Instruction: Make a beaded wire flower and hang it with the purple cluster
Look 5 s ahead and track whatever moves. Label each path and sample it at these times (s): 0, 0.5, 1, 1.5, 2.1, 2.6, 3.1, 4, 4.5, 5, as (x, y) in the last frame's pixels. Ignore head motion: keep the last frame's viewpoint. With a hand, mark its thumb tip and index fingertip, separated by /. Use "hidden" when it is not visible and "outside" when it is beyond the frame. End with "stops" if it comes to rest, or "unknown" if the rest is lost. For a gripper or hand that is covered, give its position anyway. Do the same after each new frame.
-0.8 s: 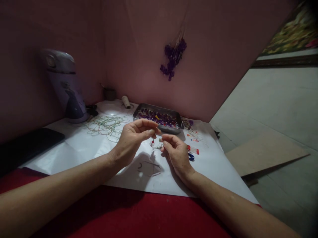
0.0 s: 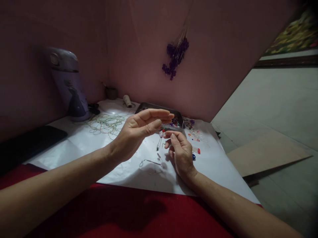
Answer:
small beaded wire flower: (162, 135) (163, 142) (167, 143) (169, 141) stops
left hand: (165, 121)/(173, 114) (167, 129)/(175, 126) (162, 143)/(163, 144) (167, 146)/(168, 148) (170, 149)/(166, 154) (167, 154)/(162, 157) (166, 153)/(163, 157) (164, 157)/(162, 152) (162, 156)/(160, 151) (160, 156)/(158, 152)
right hand: (171, 134)/(167, 134) (167, 137)/(165, 136) (170, 134)/(170, 138) (172, 132)/(173, 136) stops

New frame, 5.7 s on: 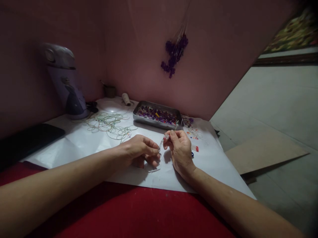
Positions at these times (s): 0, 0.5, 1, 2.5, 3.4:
small beaded wire flower: (166, 138) (166, 138) (167, 138) (155, 152) (154, 156)
left hand: (162, 152)/(159, 150) (158, 151)/(158, 153) (159, 156)/(162, 147) (158, 128)/(151, 133) (160, 133)/(156, 138)
right hand: (171, 129)/(171, 134) (170, 130)/(171, 134) (172, 128)/(173, 132) (156, 139)/(155, 143) (153, 144)/(151, 153)

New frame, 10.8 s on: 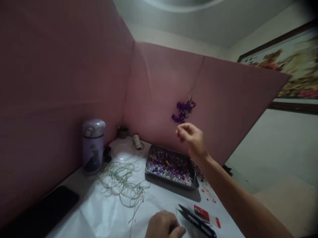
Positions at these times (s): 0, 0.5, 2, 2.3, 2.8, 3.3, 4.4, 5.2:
thin pale green wire strand: (135, 210) (135, 210) (135, 210) (133, 222) (141, 175) (144, 170) (156, 144) (178, 161)
right hand: (180, 126)/(178, 128) (174, 203)/(167, 202) (169, 206)/(168, 224) (168, 211)/(166, 223) (169, 216)/(166, 223) (159, 181)/(158, 182) (186, 123)/(189, 132) (179, 128)/(186, 137)

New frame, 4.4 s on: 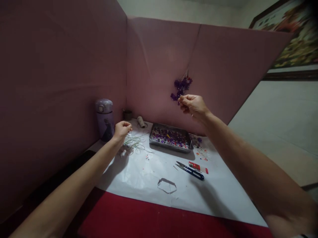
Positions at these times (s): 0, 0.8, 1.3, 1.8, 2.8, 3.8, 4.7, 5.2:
thin pale green wire strand: (154, 115) (170, 121) (176, 115) (174, 112) (179, 117) (170, 135) (176, 143) (174, 148)
left hand: (134, 126)/(132, 126) (177, 112)/(174, 105) (173, 126)/(170, 127) (172, 120)/(172, 123) (179, 129)/(174, 130) (162, 123)/(160, 125) (168, 147)/(167, 147) (169, 156)/(165, 157)
right hand: (177, 93)/(181, 101) (169, 95)/(175, 102) (180, 92)/(185, 94) (178, 93)/(181, 93) (180, 101)/(186, 100) (174, 137)/(180, 142) (182, 138)/(187, 143) (180, 140)/(183, 145)

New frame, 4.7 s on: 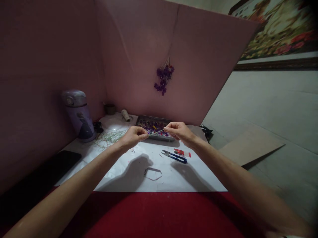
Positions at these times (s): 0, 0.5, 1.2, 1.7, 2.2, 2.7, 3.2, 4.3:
thin pale green wire strand: (157, 133) (156, 138) (151, 146) (151, 146) (150, 146) stops
left hand: (151, 138)/(149, 138) (152, 146)/(148, 149) (149, 143)/(146, 147) (149, 144)/(146, 147) (149, 143)/(146, 146) (148, 143)/(146, 146) (147, 143)/(145, 147) (146, 146)/(145, 147)
right hand: (163, 127)/(169, 132) (162, 130)/(166, 135) (174, 132)/(167, 135) unknown

